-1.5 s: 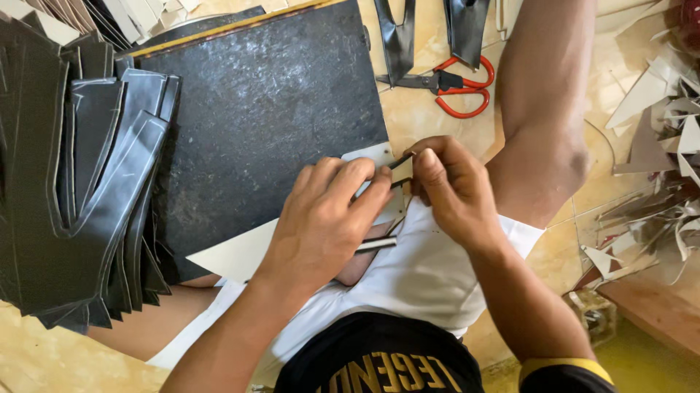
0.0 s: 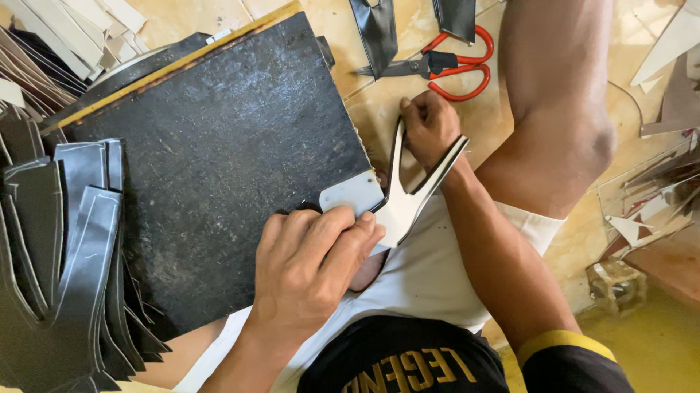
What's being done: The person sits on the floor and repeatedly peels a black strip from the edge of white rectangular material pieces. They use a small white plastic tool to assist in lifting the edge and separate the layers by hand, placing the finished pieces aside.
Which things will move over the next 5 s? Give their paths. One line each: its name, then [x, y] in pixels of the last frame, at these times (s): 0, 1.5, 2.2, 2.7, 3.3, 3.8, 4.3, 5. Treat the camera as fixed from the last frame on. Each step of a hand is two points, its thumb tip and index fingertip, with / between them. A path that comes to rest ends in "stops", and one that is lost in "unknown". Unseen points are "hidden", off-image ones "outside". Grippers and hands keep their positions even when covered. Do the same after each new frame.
Y-shaped black and white strap piece: [402, 207] [476, 309] outside [447, 7] stops
Y-shaped black and white strap piece: [46, 333] [46, 333] [46, 333] [46, 333] outside [9, 372] [26, 352] [264, 265]
left hand: [378, 232]/[368, 220] [439, 270]/[474, 191] [140, 338]/[95, 313] [103, 320]/outside outside [76, 367]/[32, 348] [84, 351]/[18, 342] [292, 321]/[268, 262]
right hand: [405, 103]/[411, 115] outside [463, 12]/[473, 14] [475, 47]/[487, 40] [451, 178]/[448, 162] [398, 246]/[392, 235] [414, 247]/[408, 236] [379, 240]/[372, 206]

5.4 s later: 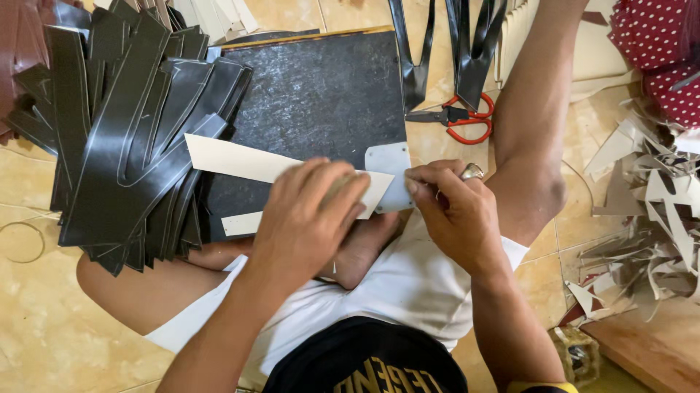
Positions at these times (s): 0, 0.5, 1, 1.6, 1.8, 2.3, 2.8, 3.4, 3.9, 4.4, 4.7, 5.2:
Y-shaped black and white strap piece: [312, 186] [294, 196] [297, 196] [388, 208] [400, 201] [417, 187] [414, 181] [410, 178] [417, 168] [507, 205] [291, 196] [288, 184]
left hand: [361, 213]/[364, 184] [382, 200]/[387, 172] [376, 203]/[387, 181] [401, 199]/[397, 174] [399, 198]/[394, 175] [399, 195]/[396, 173] [401, 190]/[397, 172] [408, 186]/[399, 171] [407, 192]/[401, 180] [427, 208]/[416, 160] [262, 173]/[263, 153] [377, 211]/[381, 178]
right hand: [415, 186]/[412, 174] [416, 179]/[408, 165] [436, 190]/[409, 174] [417, 159]/[414, 175] [416, 155]/[412, 171] [409, 144]/[410, 156] [400, 138]/[405, 145] [399, 134]/[407, 140] [439, 127]/[450, 131] [445, 276]/[444, 262] [411, 237]/[422, 221] [405, 198]/[403, 177]

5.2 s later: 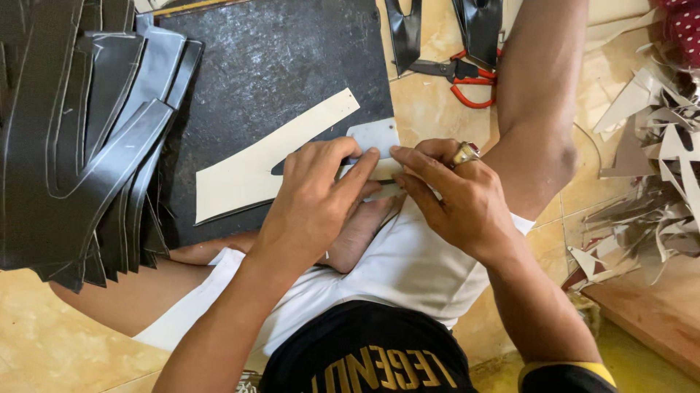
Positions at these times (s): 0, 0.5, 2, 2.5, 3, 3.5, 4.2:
Y-shaped black and white strap piece: [268, 169] [270, 158] [362, 155] [387, 153] [397, 164] [393, 167] [391, 151]
left hand: [371, 194]/[374, 156] [367, 197]/[375, 170] [397, 180]/[395, 161] [418, 179]/[422, 158] [384, 184]/[377, 149] [374, 183]/[373, 150] [382, 189]/[377, 156]
right hand: [403, 177]/[399, 154] [424, 170]/[397, 158] [415, 118]/[411, 132] [454, 93]/[447, 107] [415, 139]/[437, 114] [408, 178]/[391, 158] [409, 158]/[403, 131]

